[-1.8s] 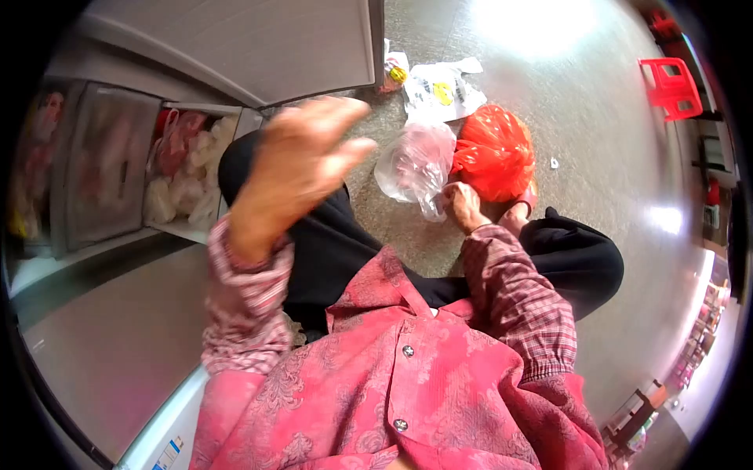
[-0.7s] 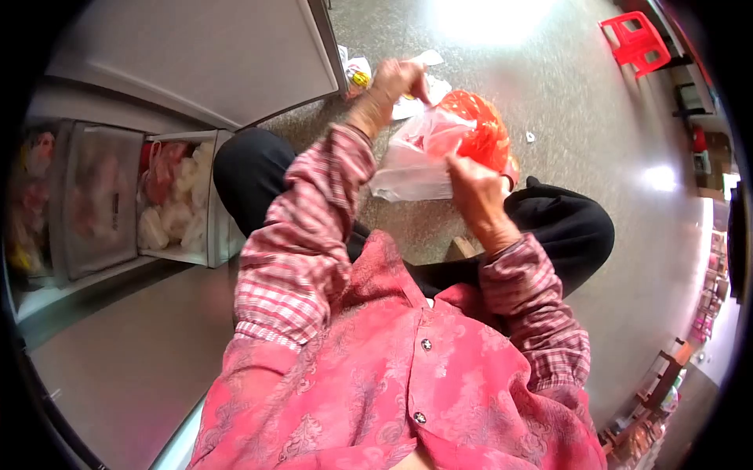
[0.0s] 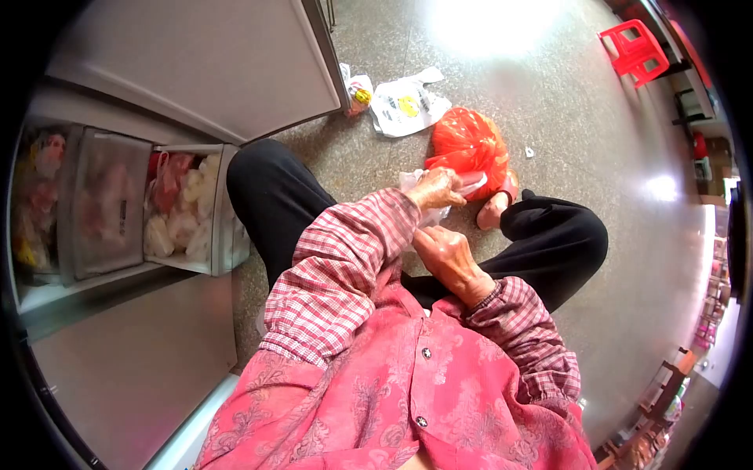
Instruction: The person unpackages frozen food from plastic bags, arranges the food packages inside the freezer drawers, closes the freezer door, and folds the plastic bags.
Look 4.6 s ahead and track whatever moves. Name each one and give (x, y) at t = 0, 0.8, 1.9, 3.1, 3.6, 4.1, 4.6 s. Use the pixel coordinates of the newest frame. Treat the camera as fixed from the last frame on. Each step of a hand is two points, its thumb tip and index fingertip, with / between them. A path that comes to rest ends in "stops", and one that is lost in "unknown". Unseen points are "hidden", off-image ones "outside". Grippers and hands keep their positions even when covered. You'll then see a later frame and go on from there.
clear plastic bag of pink meat: (431, 202) (437, 161) (440, 125) (389, 105) (456, 56) (435, 222) (407, 200)
left hand: (469, 205)/(457, 191) (526, 95)/(527, 88) (512, 191)/(507, 129) (412, 87)/(403, 80) (433, 26)/(434, 33) (423, 197)/(410, 194) (406, 159)/(424, 152)
right hand: (424, 241)/(418, 232) (505, 96)/(509, 62) (621, 13)/outside (568, 151)/(557, 128) (365, 216)/(347, 204) (563, 85)/(541, 50) (500, 166)/(478, 156)

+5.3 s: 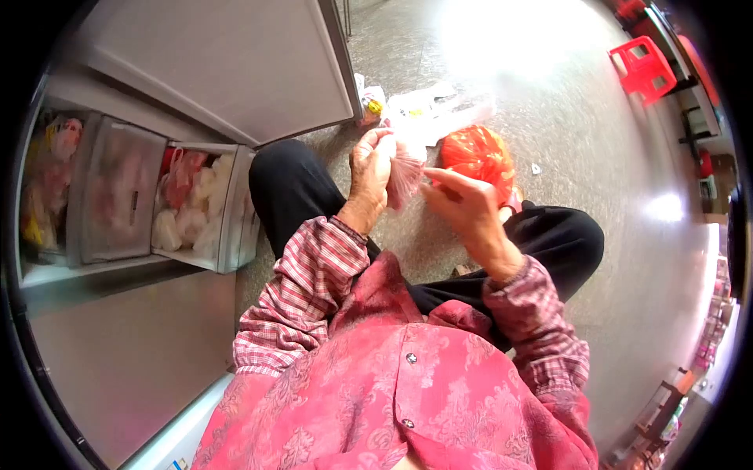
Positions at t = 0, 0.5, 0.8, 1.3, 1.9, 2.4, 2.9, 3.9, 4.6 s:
clear plastic bag of pink meat: (404, 174) (425, 161) (424, 171) (424, 204) (423, 208) (414, 177) (425, 193) (409, 207) (414, 224)
left hand: (392, 139)/(397, 130) (418, 159)/(419, 159) (421, 163)/(417, 168) (422, 174)/(419, 167) (427, 185)/(431, 187) (420, 175)/(430, 169) (433, 175)/(436, 172) (424, 169)/(422, 167) (424, 202)/(415, 196)
right hand: (428, 193)/(428, 174) (425, 180)/(425, 168) (428, 180)/(430, 171) (430, 184)/(429, 179) (435, 192)/(438, 190) (418, 199)/(426, 195) (434, 186)/(438, 181) (419, 189)/(414, 193) (438, 198)/(430, 193)

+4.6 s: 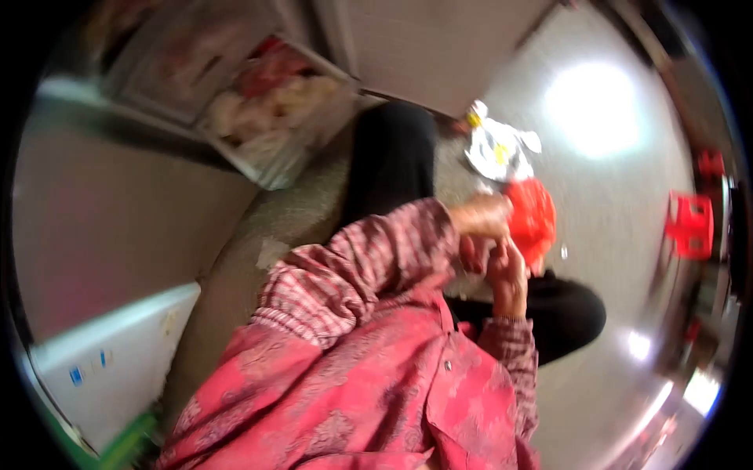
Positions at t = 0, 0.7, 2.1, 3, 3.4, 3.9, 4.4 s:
clear plastic bag of pink meat: (476, 249) (515, 229) (272, 137) (269, 141) (273, 143) (271, 146) (276, 138)
left hand: (500, 238)/(494, 227) (513, 218)/(530, 199) (260, 152)/(241, 129) (259, 168)/(249, 132) (263, 135)/(249, 122) (262, 135)/(259, 133) (256, 131)/(249, 121)
right hand: (506, 238)/(502, 230) (535, 212)/(527, 204) (509, 219)/(506, 213) (503, 215)/(500, 206) (503, 224)/(502, 213) (507, 216)/(503, 211) (515, 224)/(511, 216)

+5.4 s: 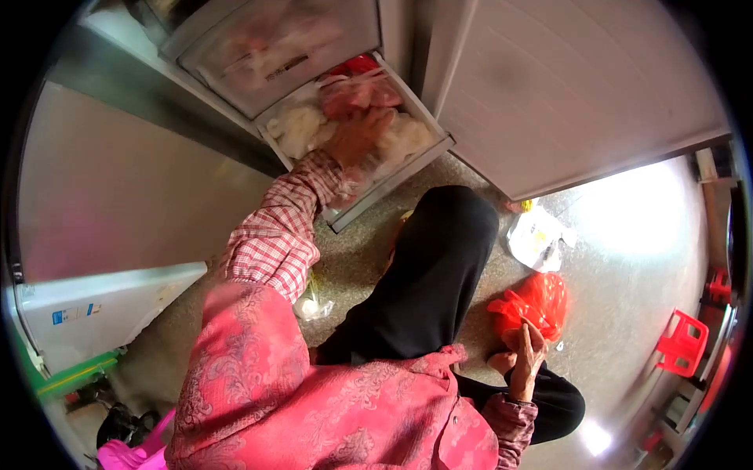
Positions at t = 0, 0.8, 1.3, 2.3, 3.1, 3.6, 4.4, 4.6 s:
translucent freezer drawer with bagged food: (355, 136) (341, 128) (328, 117) (330, 118) (326, 114) (318, 121) (337, 126) (335, 124)
left hand: (375, 133)/(387, 113) (373, 129)/(382, 110) (356, 182)/(352, 148) (356, 174)/(349, 152) (350, 158)/(337, 143) (281, 207)/(279, 205) (318, 191)/(325, 182) (329, 194)/(332, 186)
right hand: (527, 326)/(519, 322) (418, 151)/(409, 175) (403, 126)/(389, 146) (395, 133)/(377, 150) (374, 131)/(373, 123) (381, 155)/(385, 122) (398, 147)/(401, 125) (392, 146)/(386, 114)

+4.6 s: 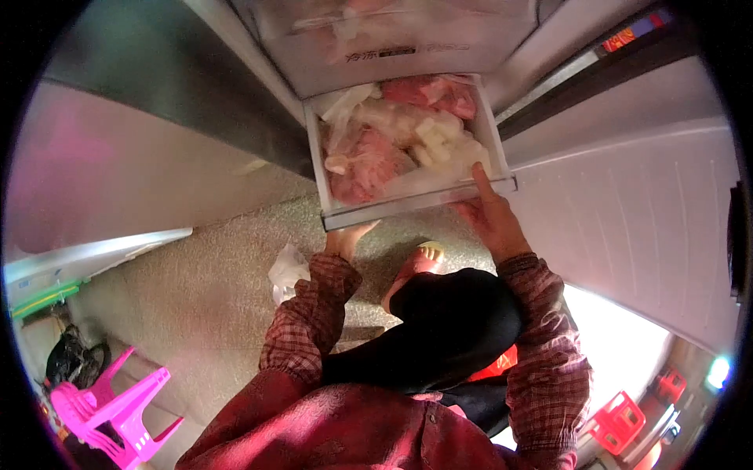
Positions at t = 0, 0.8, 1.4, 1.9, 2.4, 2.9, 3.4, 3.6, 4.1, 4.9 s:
translucent freezer drawer with bagged food: (408, 148) (409, 142) (408, 148) (405, 143) (396, 136) (396, 130) (404, 143) (408, 146) (400, 163) (403, 157)
left hand: (363, 212)/(367, 200) (351, 209)/(361, 195) (337, 201)/(352, 193) (333, 200)/(353, 196) (334, 200)/(349, 200) (325, 185)/(341, 185) (367, 221)/(354, 199) (368, 243)/(354, 216) (328, 216)/(328, 215) (341, 139)/(328, 133)
right hand: (464, 202)/(473, 163) (459, 183)/(467, 150) (483, 213)/(492, 178) (551, 381)/(552, 374) (543, 458)/(536, 441) (570, 409)/(558, 392) (508, 256)/(508, 256) (483, 218)/(479, 225) (450, 211)/(460, 199) (451, 210)/(460, 197)

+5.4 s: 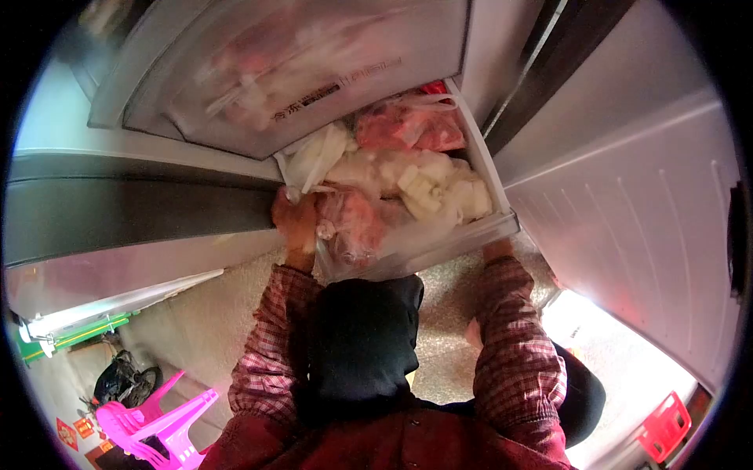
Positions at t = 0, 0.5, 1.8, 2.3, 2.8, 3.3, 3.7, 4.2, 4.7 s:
translucent freezer drawer with bagged food: (398, 186) (397, 186) (390, 181) (392, 168) (395, 167) (394, 170) (398, 176) (401, 178) (391, 163)
left hand: (310, 191)/(305, 183) (308, 196)/(304, 191) (304, 190)/(297, 187) (375, 243)/(361, 208) (386, 234)/(377, 209) (389, 249)/(386, 224) (399, 255)/(401, 227) (404, 262)/(401, 228) (397, 226)/(392, 199)
right hand: (468, 224)/(475, 209) (477, 207)/(478, 196) (466, 212)/(472, 196) (470, 210)/(473, 198) (472, 210)/(460, 203) (451, 214)/(440, 199) (468, 214)/(448, 198) (471, 211)/(451, 200) (459, 195)/(443, 181)

